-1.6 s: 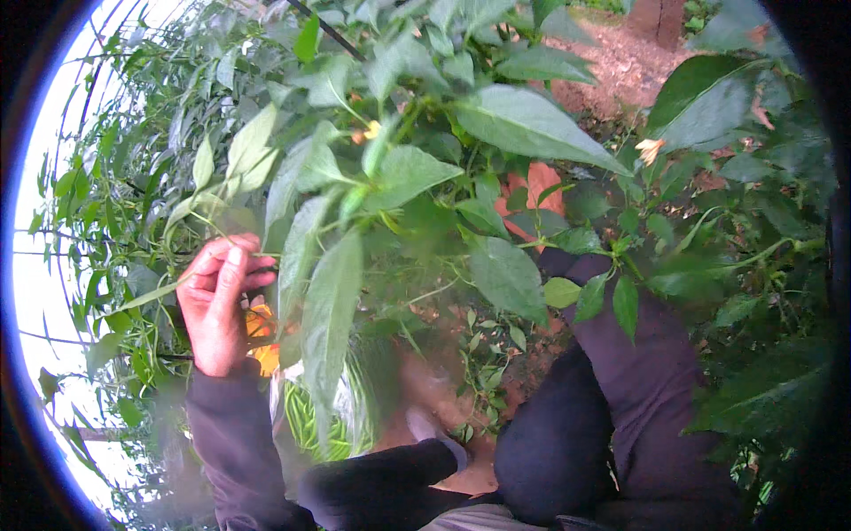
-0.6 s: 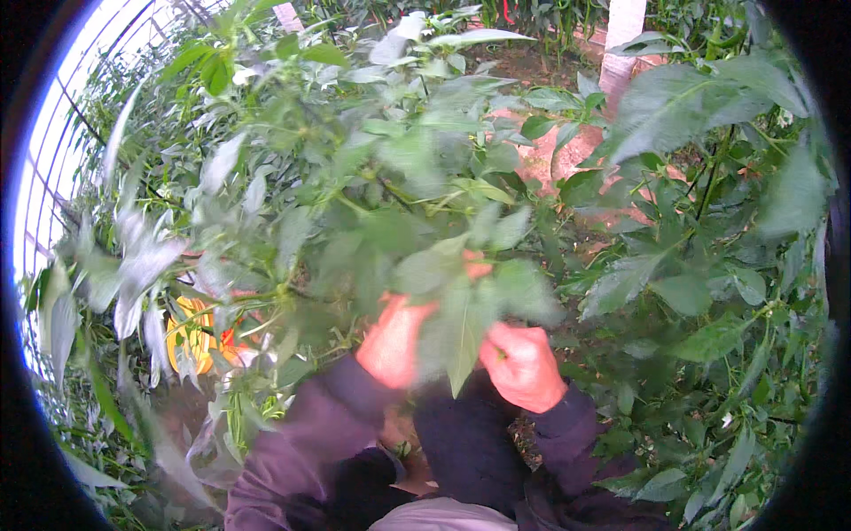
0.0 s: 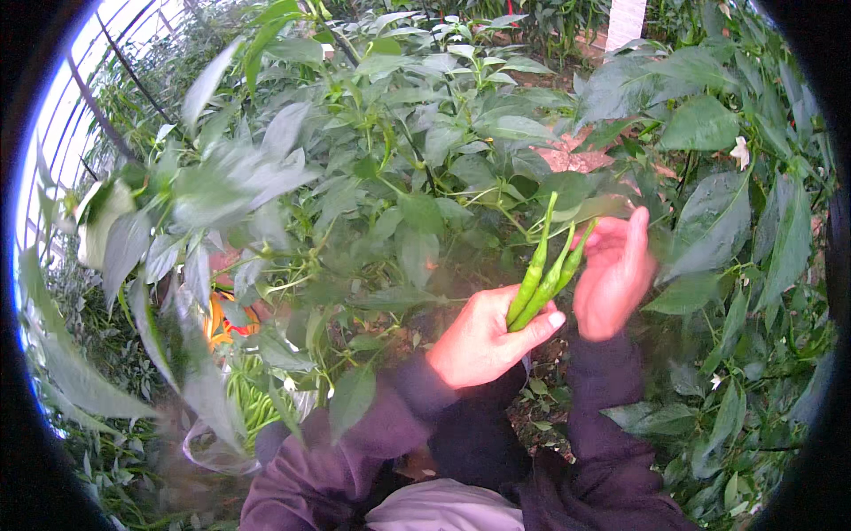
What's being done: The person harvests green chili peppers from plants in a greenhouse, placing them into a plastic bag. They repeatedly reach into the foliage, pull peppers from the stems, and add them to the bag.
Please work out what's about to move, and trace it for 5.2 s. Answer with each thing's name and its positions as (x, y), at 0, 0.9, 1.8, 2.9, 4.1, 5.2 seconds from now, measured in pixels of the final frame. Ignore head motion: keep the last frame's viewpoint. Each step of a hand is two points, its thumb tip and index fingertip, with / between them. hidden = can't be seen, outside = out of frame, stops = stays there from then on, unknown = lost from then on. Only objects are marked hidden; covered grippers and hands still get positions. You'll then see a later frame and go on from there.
bunch of long green chili peppers: (543, 281) (370, 194) (336, 205) (332, 227) (328, 229) (325, 233)
left hand: (556, 319)/(547, 320) (396, 165)/(393, 160) (354, 173)/(357, 167) (331, 165)/(340, 161) (323, 170)/(336, 165) (326, 174)/(335, 177)
right hand: (645, 224)/(599, 226) (407, 201)/(397, 197) (489, 171)/(485, 168) (493, 121)/(495, 126) (451, 130)/(457, 122) (502, 107)/(506, 108)

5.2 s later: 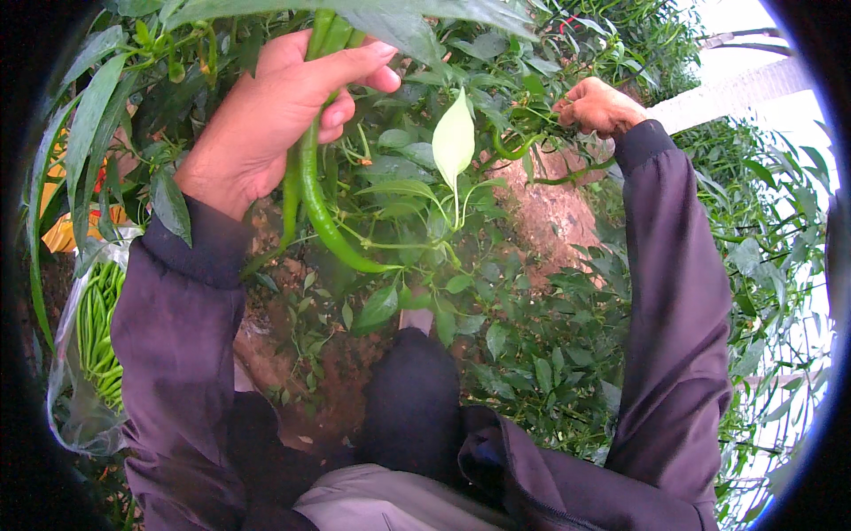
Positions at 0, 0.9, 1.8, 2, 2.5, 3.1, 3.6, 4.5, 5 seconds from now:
bunch of long green chili peppers: (306, 153) (288, 154) (278, 149) (279, 154) (281, 152) (279, 156) (280, 157) (283, 144) (284, 149)
curled green chili pepper: hidden hidden (659, 38) (598, 26) (587, 60) (576, 58) (581, 48) (538, 59) (595, 43)
left hand: (386, 55)/(380, 67) (355, 59)/(362, 80) (340, 61)/(347, 81) (338, 71)/(358, 84) (341, 64)/(363, 79) (338, 67)/(357, 84) (344, 69)/(358, 74) (333, 65)/(340, 70) (340, 59)/(362, 51)
right hand: (562, 118)/(562, 120) (570, 94)/(590, 110) (613, 60)/(615, 73) (587, 78)/(589, 84) (584, 133)/(596, 138) (580, 137)/(598, 137) (573, 128)/(591, 129) (557, 123)/(568, 113) (572, 119)/(591, 118)

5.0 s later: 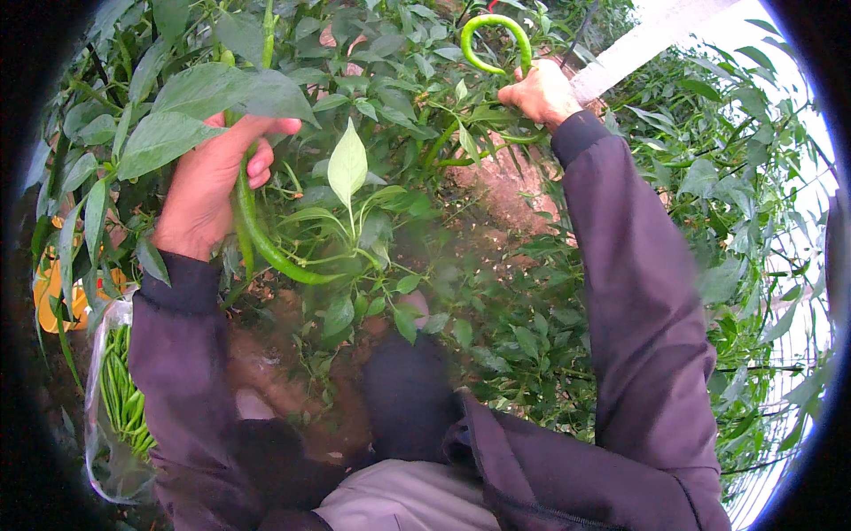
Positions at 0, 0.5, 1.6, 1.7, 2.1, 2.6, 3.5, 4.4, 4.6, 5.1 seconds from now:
bunch of long green chili peppers: (245, 192) (240, 194) (228, 194) (221, 194) (216, 197) (218, 200) (221, 198) (224, 194) (227, 188) (236, 192)
curled green chili pepper: (500, 20) hidden (300, 103) (292, 103) (289, 102) (291, 105) (294, 99) (300, 97) (304, 95) (295, 88)
green chili pepper with hooked stem: hidden hidden hidden hidden hidden hidden hidden (488, 29) (450, 50) (402, 32)
left hand: (268, 113)/(286, 98) (267, 116)/(282, 105) (242, 127)/(258, 114) (244, 116)/(254, 113) (232, 121)/(244, 110) (235, 109)/(246, 115) (242, 109)/(251, 107) stops
right hand: (496, 96)/(517, 90) (537, 10)/(532, 27) (450, 61)/(456, 56) (453, 68)/(455, 62) (438, 67)/(440, 61) (444, 80)/(448, 76) (457, 72)/(460, 69) outside outside outside

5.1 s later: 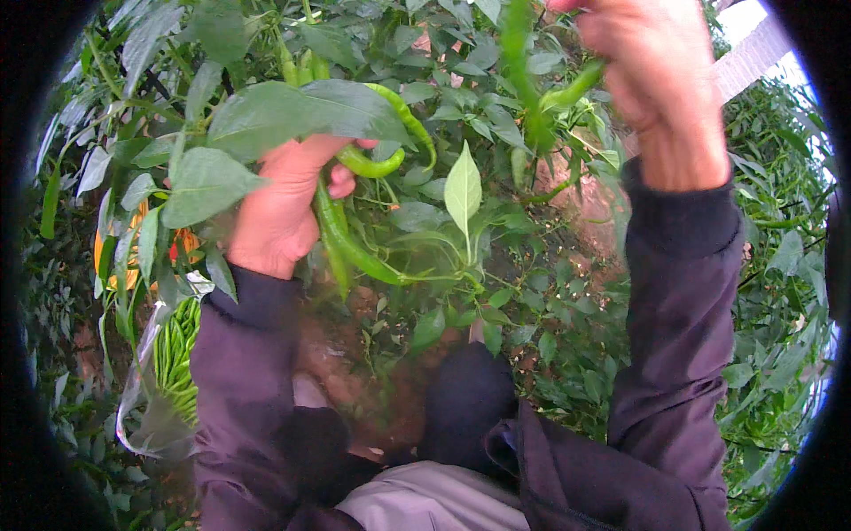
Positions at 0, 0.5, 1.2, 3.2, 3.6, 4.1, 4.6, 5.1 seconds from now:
bunch of long green chili peppers: (327, 206) (330, 214) (295, 167) (308, 179) (304, 176) stops
curled green chili pepper: (395, 102) (380, 104) (360, 108) (368, 109) (364, 107) (366, 110) (366, 110) (357, 111)
green chili pepper with hooked stem: (519, 60) (442, 114) (371, 176) (376, 177) (368, 175) (363, 172) (367, 177) (356, 177)
left hand: (338, 122)/(347, 113) (333, 148)/(332, 138) (311, 128)/(319, 108) (324, 133)/(330, 112) (317, 132)/(325, 110) (313, 129)/(321, 108) (322, 135)/(324, 113) (310, 137)/(317, 116)
right hand: outside (311, 29)/(321, 61) (524, 99)/(534, 110) (545, 76)/(554, 72) (563, 35)/(568, 42) (515, 59)/(523, 63) (516, 65)/(517, 71) (495, 87)/(502, 92)

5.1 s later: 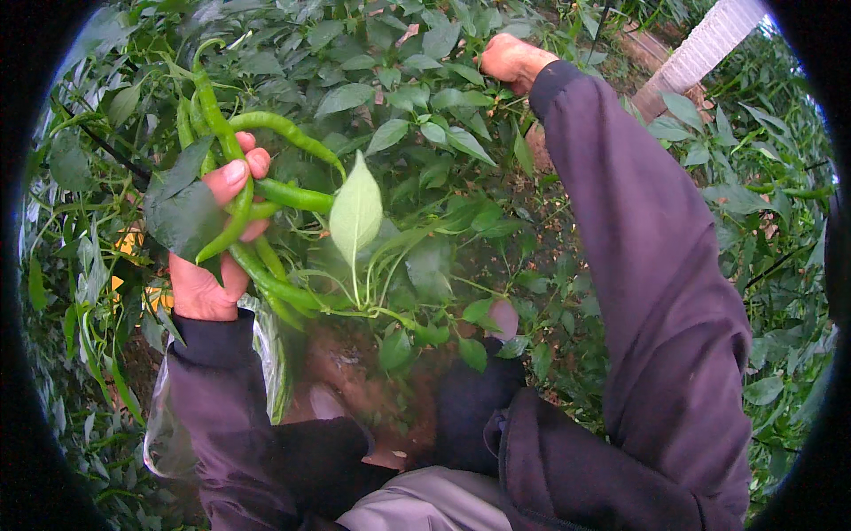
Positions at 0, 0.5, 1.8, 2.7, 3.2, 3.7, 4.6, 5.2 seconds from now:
bunch of long green chili peppers: (239, 212) (211, 220) (215, 206) (220, 221) (220, 215) (223, 221) (267, 241) (437, 491)
curled green chili pepper: (285, 127) (268, 145) (276, 141) (273, 141) (279, 138) (276, 138) (317, 145) (489, 477)
green chili pepper with hooked stem: (298, 198) (301, 212) (302, 212) (274, 210) (303, 209) (313, 214) (333, 235) (550, 505)
small curved green chili pepper: hidden hidden hidden hidden hidden hidden (512, 190) (654, 312)
left hand: (235, 170)/(248, 141) (206, 183)/(220, 151) (206, 181)/(227, 146) (212, 178)/(227, 151) (209, 178)/(228, 145) (215, 180)/(233, 146) (260, 207)/(276, 162) outside/(476, 486)
right hand: (472, 63)/(481, 67) (519, 72)/(522, 60) (485, 106)/(480, 106) (469, 184)/(460, 187) (456, 129)/(450, 146) (463, 129)/(456, 128) (511, 197)/(503, 186) (639, 326)/(630, 307)

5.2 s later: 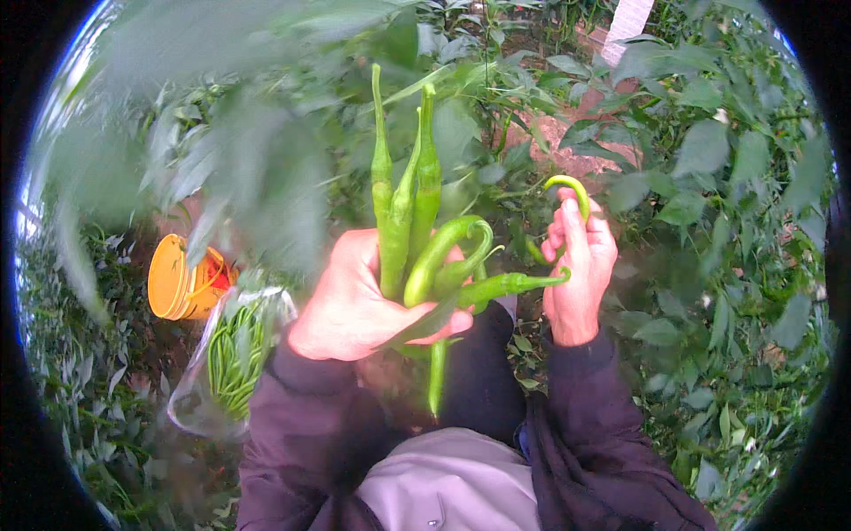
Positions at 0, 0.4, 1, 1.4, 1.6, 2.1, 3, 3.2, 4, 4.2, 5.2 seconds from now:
bunch of long green chili peppers: (415, 252) (343, 399) (240, 432) (185, 404) (180, 395) (182, 385) (229, 370) hidden hidden hidden hidden
curled green chili pepper: (445, 239) (356, 367) (277, 377) (144, 299) (126, 266) hidden hidden hidden hidden hidden hidden
green chili pepper with hooked stem: (503, 285) (381, 350) (302, 346) (149, 263) (137, 261) hidden hidden hidden hidden hidden hidden
small curved green chili pepper: (577, 192) (387, 386) (279, 339) (133, 260) hidden hidden hidden hidden hidden hidden hidden
clear plastic bag of green chilies: (239, 358) (239, 358) (239, 358) (239, 358) (239, 358) (239, 358) (242, 372) (233, 381) stops
long slender green chili pepper: hidden hidden hidden hidden hidden hidden hidden hidden hidden (274, 387) (233, 350)
left hand: (460, 322)/(444, 267) (385, 392)/(374, 367) (233, 414)/(239, 399) (181, 387)/(190, 391) (177, 379)/(186, 382) (176, 373)/(189, 369) (183, 419)/(181, 420) (164, 421)/(169, 417) stops
right hand: (566, 202)/(559, 194) (371, 400)/(362, 369) (279, 359)/(279, 346) (139, 281)/(138, 270) (120, 256)/(131, 249) (200, 399)/(188, 366) (237, 349)/(229, 351) (221, 354)/(213, 359) (238, 377)/(235, 368) (259, 385)/(259, 376) (230, 345)/(228, 352)

